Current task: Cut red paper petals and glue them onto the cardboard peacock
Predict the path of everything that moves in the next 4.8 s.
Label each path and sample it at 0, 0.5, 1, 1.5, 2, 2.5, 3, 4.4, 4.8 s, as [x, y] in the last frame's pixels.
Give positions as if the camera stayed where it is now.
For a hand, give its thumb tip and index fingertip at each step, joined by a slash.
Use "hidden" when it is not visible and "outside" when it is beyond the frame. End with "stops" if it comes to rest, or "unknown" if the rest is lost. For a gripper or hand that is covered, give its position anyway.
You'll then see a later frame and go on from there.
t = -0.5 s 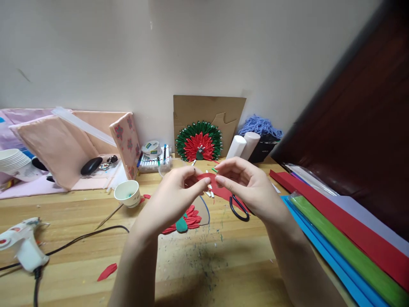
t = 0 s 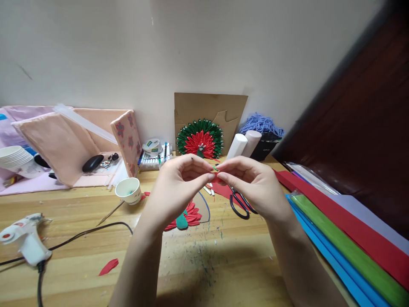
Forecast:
red paper petal: [214, 173] [216, 173] [217, 175] [216, 177] [217, 185] [216, 179] [220, 178] stops
left hand: [217, 175]/[215, 171] [219, 176]/[220, 170] [215, 174]/[219, 175] [216, 179]/[219, 178] [216, 181]/[220, 177] [217, 183]/[221, 177] [219, 184]/[220, 177] [215, 177]/[220, 178] [218, 179]/[222, 178]
right hand: [219, 176]/[218, 171] [222, 177]/[218, 173] [221, 177]/[220, 177] [223, 179]/[218, 177] [223, 185]/[218, 180] [223, 183]/[219, 178] [223, 186]/[222, 176] [225, 179]/[225, 177] [223, 181]/[222, 180]

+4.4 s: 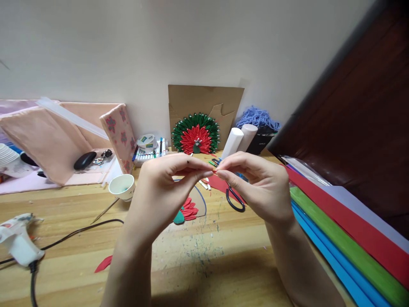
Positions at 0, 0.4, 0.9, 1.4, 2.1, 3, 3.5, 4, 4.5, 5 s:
red paper petal: [215, 171] [213, 172] [209, 173] [208, 174] [210, 172] [209, 174] [207, 171] [208, 170] [209, 173] [205, 163]
left hand: [208, 171]/[214, 172] [211, 173]/[216, 172] [207, 176]/[213, 171] [206, 178]/[210, 172] [207, 176]/[210, 170] [208, 176]/[210, 174] [207, 173]/[209, 172] [206, 173]/[208, 171] [211, 173]/[212, 175] [206, 161]/[203, 168]
right hand: [219, 173]/[219, 171] [216, 175]/[216, 174] [215, 179]/[209, 176] [214, 177]/[209, 174] [211, 182]/[207, 170] [213, 176]/[213, 174] [213, 173]/[213, 172] [215, 174]/[212, 171] [215, 176]/[213, 173] [217, 173]/[217, 174]

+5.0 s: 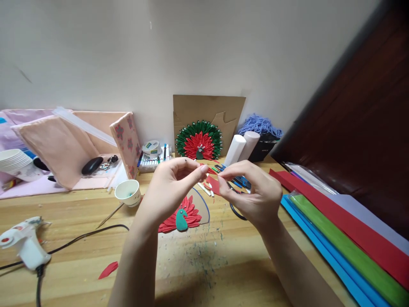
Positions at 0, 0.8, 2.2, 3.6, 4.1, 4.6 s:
left hand: [211, 169]/[208, 175] [211, 165]/[208, 177] [214, 169]/[212, 174] [210, 169]/[213, 167] [205, 173]/[211, 171] [202, 174]/[208, 172]

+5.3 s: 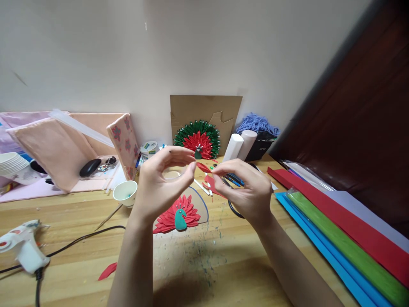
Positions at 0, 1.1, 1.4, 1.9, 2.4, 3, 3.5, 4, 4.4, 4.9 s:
red paper petal: [203, 167] [203, 170] [204, 172] [203, 173] [204, 173] [205, 172] [207, 167] [210, 169] stops
left hand: [196, 168]/[195, 157] [200, 174]/[204, 166] [200, 173]/[204, 169] [198, 174]/[204, 170] [199, 172]/[203, 171] [201, 175]/[205, 171] [201, 174]/[201, 159] [208, 173]/[211, 167] [210, 172]/[210, 167] [212, 172]/[212, 167]

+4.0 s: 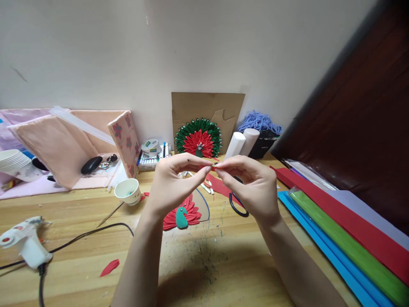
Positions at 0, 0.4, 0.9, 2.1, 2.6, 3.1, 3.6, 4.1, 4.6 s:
left hand: [211, 171]/[213, 165] [213, 170]/[213, 165] [215, 170]/[215, 165] [210, 171]/[216, 170] [210, 174]/[216, 173] [206, 173]/[211, 169] [209, 174]/[214, 170] [214, 175]/[216, 175] [216, 172]/[213, 172]
right hand: [217, 173]/[217, 168] [219, 176]/[215, 172] [221, 170]/[218, 168] [220, 172]/[218, 169] [216, 176]/[215, 171] [221, 174]/[221, 169] [219, 176]/[217, 171] [221, 176]/[219, 171] [222, 174]/[222, 174]

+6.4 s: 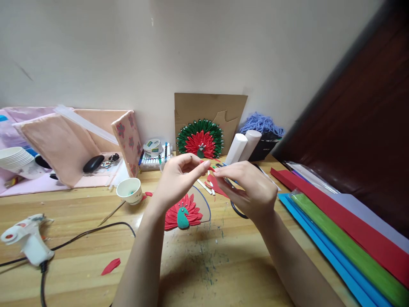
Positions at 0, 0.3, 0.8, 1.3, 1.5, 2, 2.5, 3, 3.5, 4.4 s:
red paper petal: [208, 166] [206, 165] [205, 164] [207, 165] [208, 164] [211, 159] [209, 161] [216, 175] [204, 199] [196, 202]
left hand: [212, 164]/[208, 171] [212, 164]/[209, 171] [210, 163]/[207, 171] [212, 164]/[208, 171] [214, 166]/[210, 172] [213, 166]/[212, 166] [210, 167]/[209, 167] [215, 180]/[215, 180] [171, 158]/[172, 161] [165, 156]/[168, 161]
right hand: [220, 178]/[214, 179] [218, 178]/[214, 178] [216, 174]/[219, 171] [218, 174]/[228, 177] [218, 173]/[231, 178] [218, 171]/[230, 175] [215, 171]/[222, 172] [216, 170]/[215, 165] [203, 195]/[207, 195] [197, 199]/[198, 199]

